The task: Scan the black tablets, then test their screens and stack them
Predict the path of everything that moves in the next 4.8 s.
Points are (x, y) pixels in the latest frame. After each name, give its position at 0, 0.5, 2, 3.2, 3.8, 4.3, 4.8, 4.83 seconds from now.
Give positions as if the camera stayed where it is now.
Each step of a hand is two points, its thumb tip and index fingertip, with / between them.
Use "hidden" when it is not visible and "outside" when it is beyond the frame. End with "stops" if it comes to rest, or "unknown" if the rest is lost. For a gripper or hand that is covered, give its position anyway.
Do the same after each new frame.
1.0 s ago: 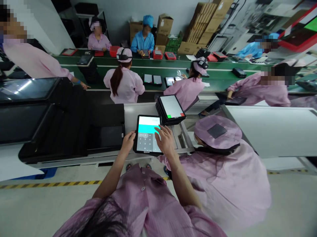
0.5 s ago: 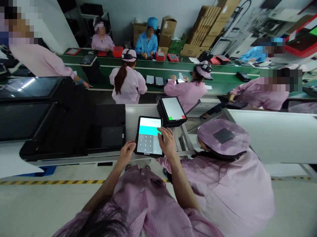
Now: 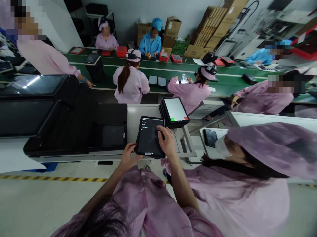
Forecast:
black tablet: (151, 137) (151, 137) (151, 137) (150, 136) (164, 134) (179, 106) stops
black tablet: hidden hidden hidden hidden (144, 129) (152, 138) stops
left hand: (141, 154)/(139, 146) (141, 154)/(138, 146) (141, 154)/(138, 147) (141, 153)/(138, 143) (151, 138)/(151, 134) (148, 129)/(149, 128) (142, 129)/(142, 127) (141, 130)/(140, 128)
right hand: (159, 132)/(156, 127) (162, 128)/(160, 123) (159, 130)/(157, 124) (166, 131)/(164, 128) (174, 132)/(172, 134) (188, 101)/(186, 104) (188, 105)/(184, 106) (188, 105)/(184, 106)

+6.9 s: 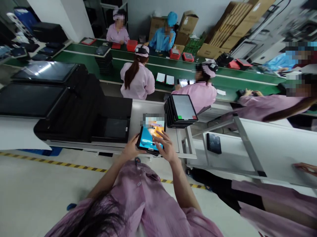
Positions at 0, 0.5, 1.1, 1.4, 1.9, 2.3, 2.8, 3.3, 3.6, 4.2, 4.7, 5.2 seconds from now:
left hand: (146, 151)/(142, 134) (145, 149)/(141, 136) (144, 149)/(141, 138) (139, 140)/(139, 136) (139, 130)/(140, 132) (139, 131)/(140, 132) (141, 129)/(141, 134) (143, 127)/(143, 130) (142, 125)/(141, 130) (143, 128)/(143, 128) stops
right hand: (156, 140)/(153, 135) (161, 148)/(157, 142) (156, 148)/(151, 144) (156, 147)/(151, 143) (144, 142)/(141, 134) (148, 140)/(147, 130) (164, 135)/(168, 128) (165, 135)/(169, 128) (169, 131)/(168, 128) (161, 131)/(159, 128) (151, 138)/(149, 131) (159, 132)/(158, 128)

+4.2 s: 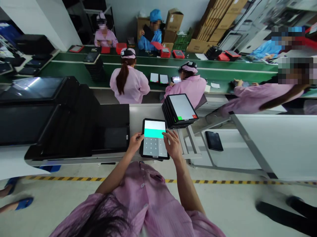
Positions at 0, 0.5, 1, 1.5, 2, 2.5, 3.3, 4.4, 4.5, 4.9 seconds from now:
left hand: (144, 135)/(144, 134) (146, 136)/(144, 132) (145, 137)/(144, 133) (142, 145)/(144, 142) (147, 158)/(144, 145) stops
right hand: (163, 137)/(160, 134) (154, 145)/(151, 139) (161, 138)/(159, 134) (162, 138)/(160, 134) (164, 132)/(162, 128) (164, 132)/(161, 129) (168, 131)/(170, 124) (162, 131)/(160, 126) (160, 130)/(158, 125) (160, 129)/(158, 124)

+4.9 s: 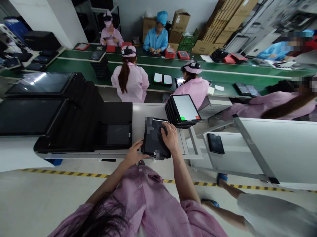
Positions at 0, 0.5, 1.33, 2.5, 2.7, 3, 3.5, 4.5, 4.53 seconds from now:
black tablet: (157, 138) (156, 137) (156, 137) (188, 105) stops
left hand: (148, 155)/(146, 144) (148, 155)/(145, 144) (145, 149)/(143, 138) (149, 135)/(145, 130) (148, 134)/(145, 130) (148, 135)/(144, 130) (149, 134)/(146, 130) (148, 155)/(145, 144) (148, 155)/(145, 144)
right hand: (162, 128)/(160, 123) (164, 129)/(161, 125) (170, 131)/(171, 125) (197, 101)/(197, 101) (198, 99)/(198, 100) (170, 120)/(170, 116) (164, 129)/(166, 123) (169, 120)/(167, 122) (169, 119)/(166, 122)

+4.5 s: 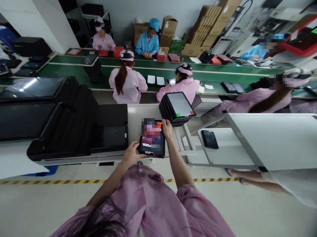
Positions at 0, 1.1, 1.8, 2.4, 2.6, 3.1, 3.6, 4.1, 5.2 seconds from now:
left hand: (145, 154)/(142, 144) (139, 139)/(140, 144) (140, 144)/(141, 146) (139, 142)/(141, 144) (141, 137)/(143, 138) (142, 134)/(143, 135) (141, 134)/(142, 136) (141, 135)/(143, 135) (144, 133)/(143, 131)
right hand: (163, 118)/(161, 121) (157, 151)/(166, 136) (157, 146)/(167, 136) (159, 144)/(166, 136) (160, 144)/(166, 135) (161, 145)/(166, 136) (166, 142)/(168, 135) (161, 138)/(160, 132) (151, 143)/(149, 138)

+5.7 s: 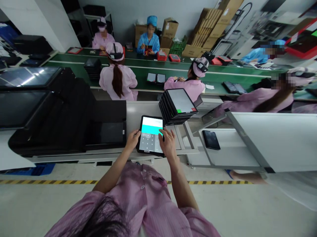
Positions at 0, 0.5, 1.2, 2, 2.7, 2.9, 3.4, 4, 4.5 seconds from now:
left hand: (140, 131)/(141, 131) (141, 145)/(141, 139) (144, 151)/(140, 139) stops
right hand: (159, 134)/(157, 130) (159, 132)/(157, 129) (165, 133)/(161, 131) (163, 130)/(161, 127) (162, 127)/(159, 125) (167, 128)/(167, 123) (166, 131)/(167, 125) (163, 129)/(164, 124) (160, 127)/(158, 123)

